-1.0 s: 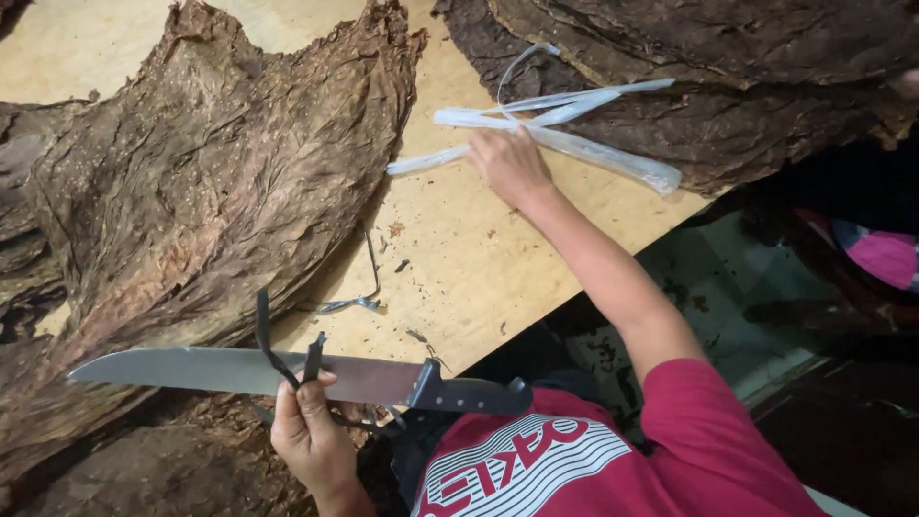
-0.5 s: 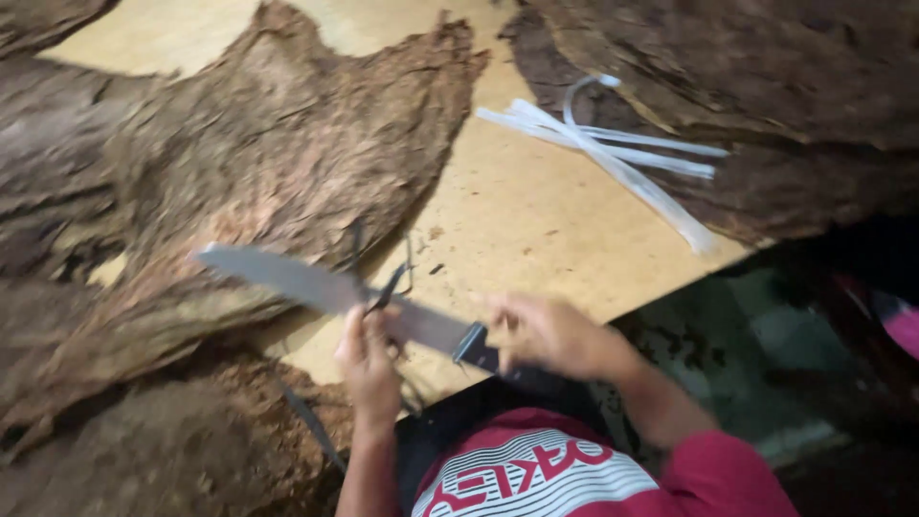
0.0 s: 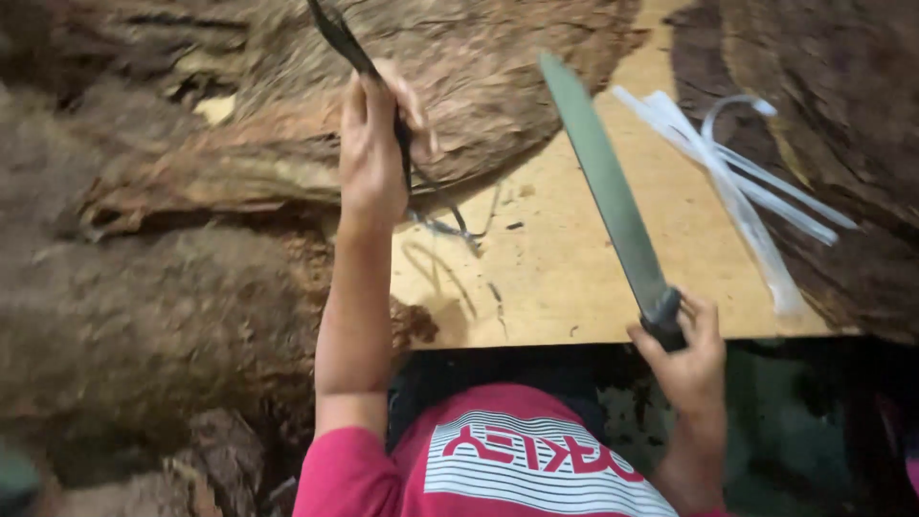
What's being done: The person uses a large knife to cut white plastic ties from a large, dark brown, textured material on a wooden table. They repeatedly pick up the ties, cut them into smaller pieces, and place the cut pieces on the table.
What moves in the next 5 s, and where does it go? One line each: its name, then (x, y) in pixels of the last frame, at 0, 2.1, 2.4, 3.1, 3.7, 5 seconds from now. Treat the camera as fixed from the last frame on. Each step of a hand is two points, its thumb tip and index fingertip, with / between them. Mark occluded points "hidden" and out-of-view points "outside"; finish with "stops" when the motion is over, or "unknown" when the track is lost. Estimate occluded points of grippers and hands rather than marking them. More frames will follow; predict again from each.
large black-handled knife: (617, 213) (532, 193) (592, 152) (560, 205) stops
bunch of white plastic ties: (725, 172) (725, 172) (725, 172) (725, 172) (725, 172) (722, 80)
black plastic tie: (366, 69) (466, 368) (365, 325) (492, 240) (692, 170) (683, 95)
left hand: (380, 87)/(416, 108) (495, 405)/(457, 406) (188, 419)/(214, 435) (503, 250)/(511, 265) (604, 227)/(597, 191) (560, 329)/(578, 324)
right hand: (624, 329)/(664, 291) (604, 239)/(648, 197) (620, 233)/(656, 207) (542, 335)/(518, 279) (745, 171)/(757, 172) (747, 111)/(748, 74)

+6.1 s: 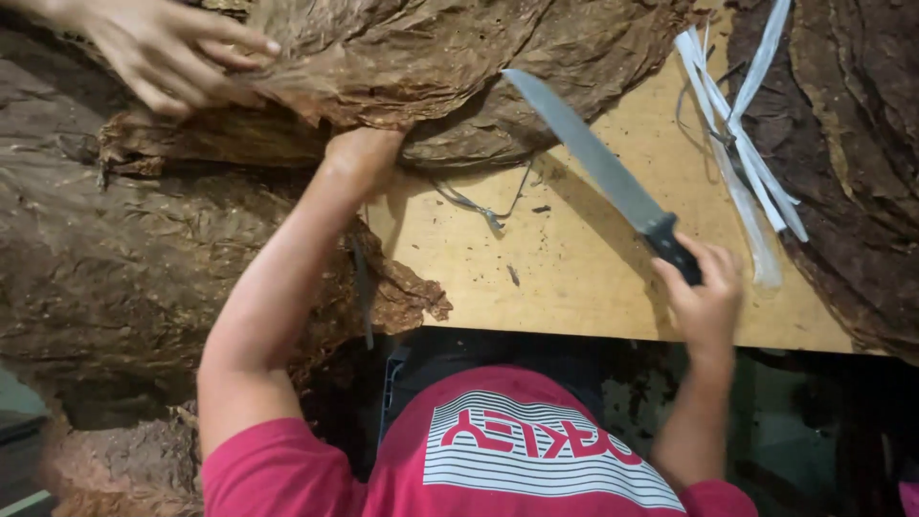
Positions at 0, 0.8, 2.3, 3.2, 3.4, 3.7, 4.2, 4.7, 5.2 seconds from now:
large black-handled knife: (615, 184) (665, 238) stops
long black plastic tie: (362, 287) (362, 287) hidden (477, 280) (480, 228) (459, 181) (422, 236) (463, 247) (417, 297)
knotted dark plastic tie: (491, 215) (491, 215) (550, 160) (533, 146) stops
stack of brown tobacco leaves: (452, 65) (438, 32) (409, 83) stops
left hand: (398, 178)/(396, 140) (390, 76)/(389, 57) (552, 197)/(541, 193) (428, 283)/(421, 293) (377, 223)/(379, 213) (258, 125)/(278, 112) (301, 107)/(317, 113) (301, 133)/(313, 134) (120, 249)/(19, 234)
right hand: (658, 265)/(680, 239) (588, 260)/(618, 221) outside (610, 293)/(593, 295) (631, 266)/(608, 251) (645, 255)/(629, 236) (659, 227)/(654, 242) (518, 292)/(510, 316) (639, 343)/(627, 347)

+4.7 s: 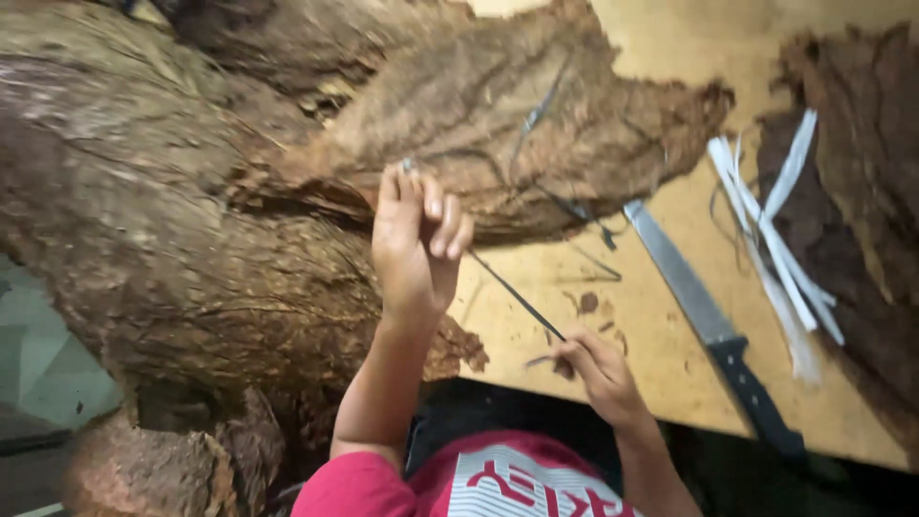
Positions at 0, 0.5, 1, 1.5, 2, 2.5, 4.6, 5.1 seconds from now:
long black plastic tie: (514, 293) (465, 336) (519, 327) (486, 328) (516, 251) (553, 279) (633, 263) (655, 308)
left hand: (411, 179)/(420, 181) (252, 253)/(189, 231) (595, 387)/(600, 357) (594, 374)/(598, 374) (510, 304)/(520, 283) (569, 337)/(584, 320) (625, 268)/(626, 262) (633, 315)/(642, 309)
right hand: (560, 343)/(549, 365) (676, 413)/(663, 417) (599, 413)/(594, 403) (700, 350)/(736, 323) unknown

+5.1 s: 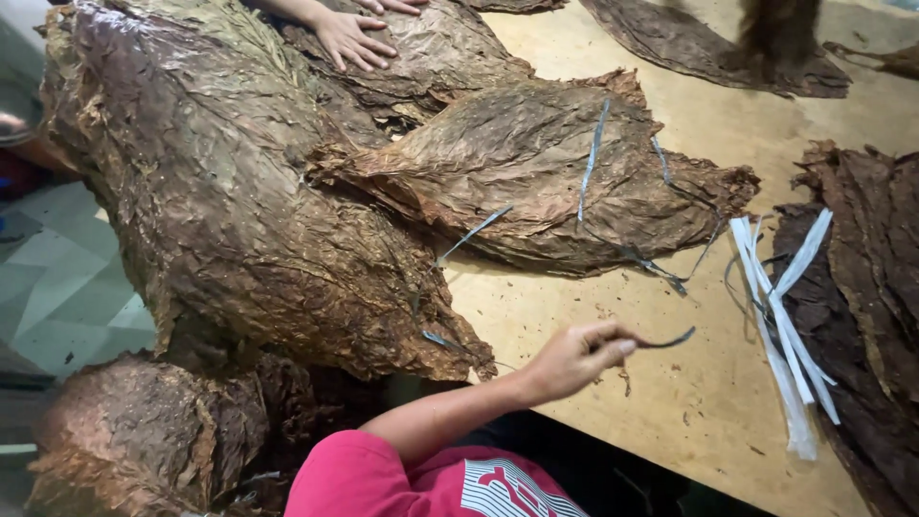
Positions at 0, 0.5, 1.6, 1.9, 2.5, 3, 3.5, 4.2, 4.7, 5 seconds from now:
large black-handled knife: hidden hidden (630, 390) (650, 376) (679, 351) (684, 369) stops
long black plastic tie: (653, 343) (668, 462) (567, 309) (533, 313) (579, 296) (597, 361) (559, 328) (539, 286) (557, 347) (557, 429)
left hand: (632, 344)/(641, 341) (667, 463)/(672, 433) (565, 292)/(575, 311) (536, 271)/(551, 279) (565, 312)/(586, 293) (593, 328)/(606, 305) (499, 257)/(507, 248) (477, 255)/(473, 224) (485, 264)/(485, 272) (564, 338)/(566, 342)

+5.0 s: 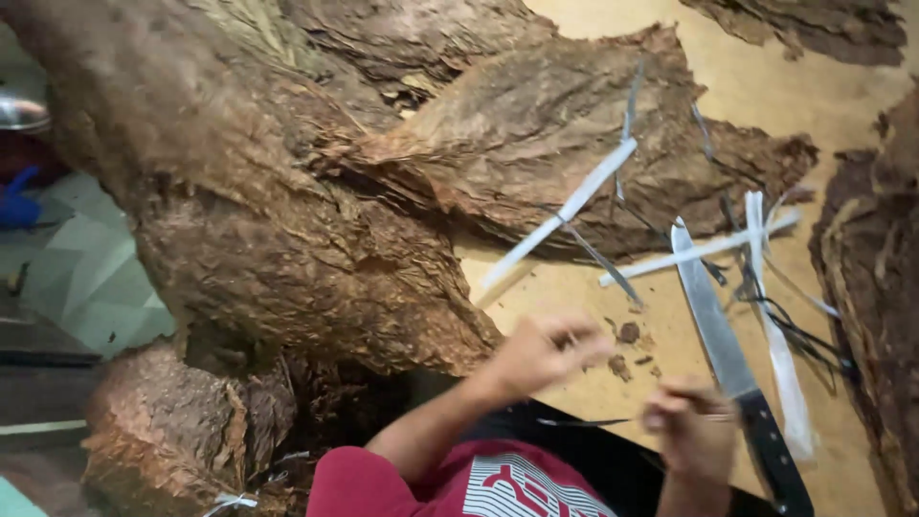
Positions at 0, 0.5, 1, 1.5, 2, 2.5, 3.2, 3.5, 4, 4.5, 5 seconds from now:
long black plastic tie: (589, 422) (648, 374) (664, 381) (628, 342) (591, 345) (567, 325) (612, 325) (548, 338) (556, 326) (602, 377) (633, 329)
left hand: (600, 334)/(601, 338) (622, 378)/(613, 375) (597, 358)/(587, 371) (524, 301)/(529, 306) (486, 291)/(475, 269) (409, 266)/(404, 248) (599, 352)/(609, 347) (506, 274)/(525, 277) (383, 217)/(398, 213) (405, 215)/(425, 217) (614, 335)/(618, 340)
right hand: (687, 400)/(696, 393) (689, 370)/(682, 366) (772, 370)/(760, 370) (730, 370)/(722, 368) (689, 378)/(681, 373) (735, 405)/(732, 403) (593, 393)/(593, 359) (615, 404)/(600, 394) (743, 432)/(735, 423) (866, 432)/(864, 433) (649, 350)/(676, 316)

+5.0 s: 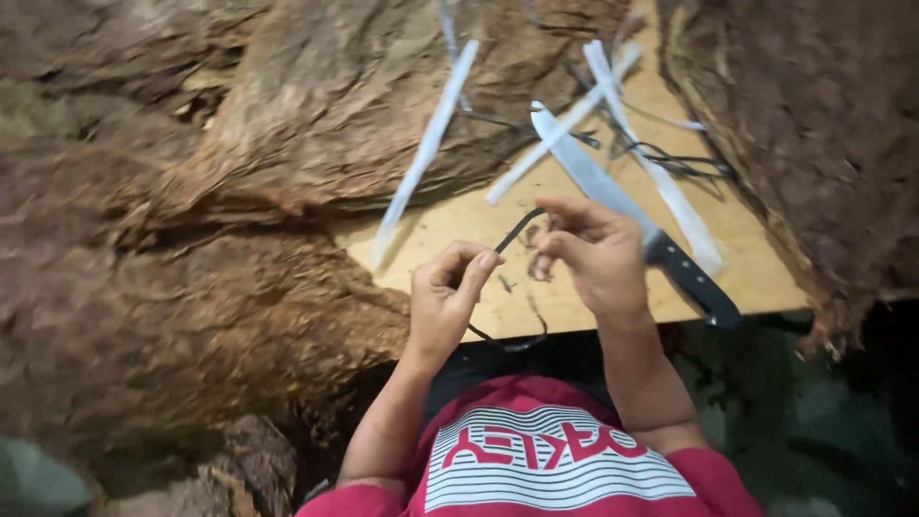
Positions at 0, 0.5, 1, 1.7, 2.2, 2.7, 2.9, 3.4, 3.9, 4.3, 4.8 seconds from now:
large black-handled knife: (629, 213) (629, 213) (629, 213) (670, 260) (631, 284) (576, 274) (560, 264) (537, 260) (535, 266) (511, 244) (511, 244)
long black plastic tie: (514, 237) (546, 252) (470, 289) (462, 273) (466, 243) (493, 246) (525, 243) (560, 277) (435, 334) (434, 304) (440, 296)
knotted dark plastic tie: (582, 138) (582, 138) (582, 138) (582, 138) (582, 138) (582, 138) (582, 138) (582, 138) (582, 138) (582, 138) (539, 98)
left hand: (495, 254)/(503, 256) (512, 275)/(514, 285) (353, 296)/(353, 292) (464, 231)/(461, 192) (468, 215)/(455, 195) (502, 235)/(499, 214) (520, 258)/(516, 250) (558, 294)/(556, 313) (459, 336)/(467, 351) (441, 303)/(458, 310) (438, 290)/(452, 294)
right hand: (540, 247)/(550, 203) (580, 234)/(584, 223) (619, 285)/(619, 282) (712, 326)/(713, 299) (679, 357)/(691, 319) (621, 352)/(642, 283) (606, 321)/(631, 267) (570, 299)/(601, 248) (559, 291)/(576, 243) (529, 234)/(542, 199) (566, 87)/(571, 98)

